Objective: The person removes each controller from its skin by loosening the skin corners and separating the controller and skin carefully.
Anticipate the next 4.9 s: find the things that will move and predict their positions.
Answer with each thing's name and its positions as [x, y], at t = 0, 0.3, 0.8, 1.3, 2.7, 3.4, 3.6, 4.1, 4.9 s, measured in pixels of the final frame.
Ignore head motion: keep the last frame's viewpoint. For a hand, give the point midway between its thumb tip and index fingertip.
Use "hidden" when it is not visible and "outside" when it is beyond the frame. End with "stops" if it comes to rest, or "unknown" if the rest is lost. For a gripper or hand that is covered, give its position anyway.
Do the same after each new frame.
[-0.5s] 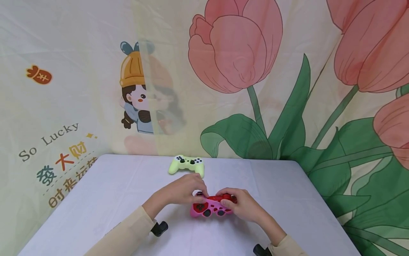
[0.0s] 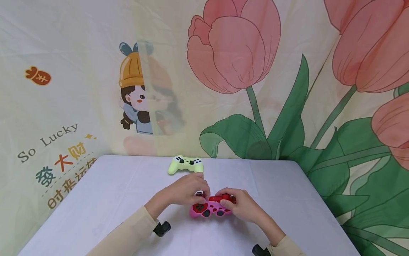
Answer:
left hand: [204, 203] [204, 202] [199, 198] [194, 201] [193, 199] [190, 203] [188, 208] [188, 212] [192, 207]
right hand: [215, 201] [216, 201] [215, 200] [215, 199] [215, 198] [216, 198] [215, 197] [216, 197] [218, 192]

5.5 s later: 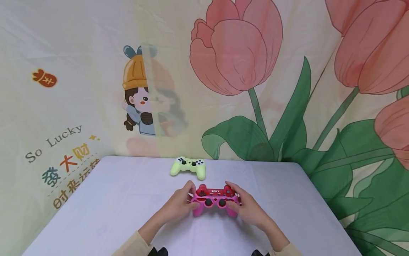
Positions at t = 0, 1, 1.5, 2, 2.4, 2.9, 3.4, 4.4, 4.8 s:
red game controller: [215, 195] [208, 199] [205, 202] stops
pink silicone controller skin: [215, 203] [208, 207] [205, 210] [204, 212] stops
left hand: [196, 201] [193, 204] [192, 206] stops
right hand: [223, 193] [217, 199] [214, 204] [213, 206] [213, 205] [211, 207] stops

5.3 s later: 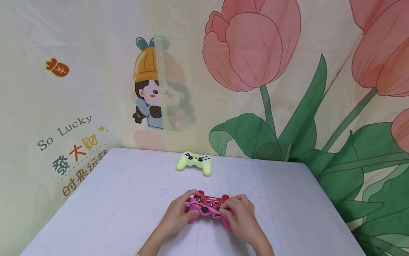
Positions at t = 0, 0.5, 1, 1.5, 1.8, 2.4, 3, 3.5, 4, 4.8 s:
red game controller: [212, 202] [212, 202] [212, 201] [207, 200] [203, 199] [203, 199] [203, 199] [203, 200] [207, 201] [207, 200]
pink silicone controller skin: [210, 211] [211, 211] [210, 209] [201, 210] [199, 210] stops
right hand: [218, 214] [219, 214] [218, 210] [208, 205] [204, 206] [204, 206] [203, 206] [203, 212] [203, 219] [204, 210]

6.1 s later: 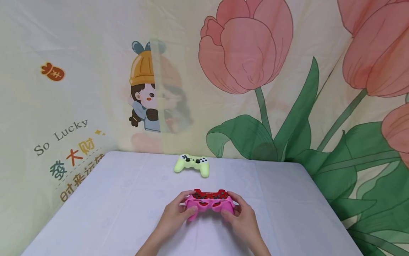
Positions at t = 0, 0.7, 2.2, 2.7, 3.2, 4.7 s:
left hand: [195, 201] [192, 206] [192, 211] stops
right hand: [222, 202] [218, 204] [221, 210] [222, 214] [224, 215] [222, 210]

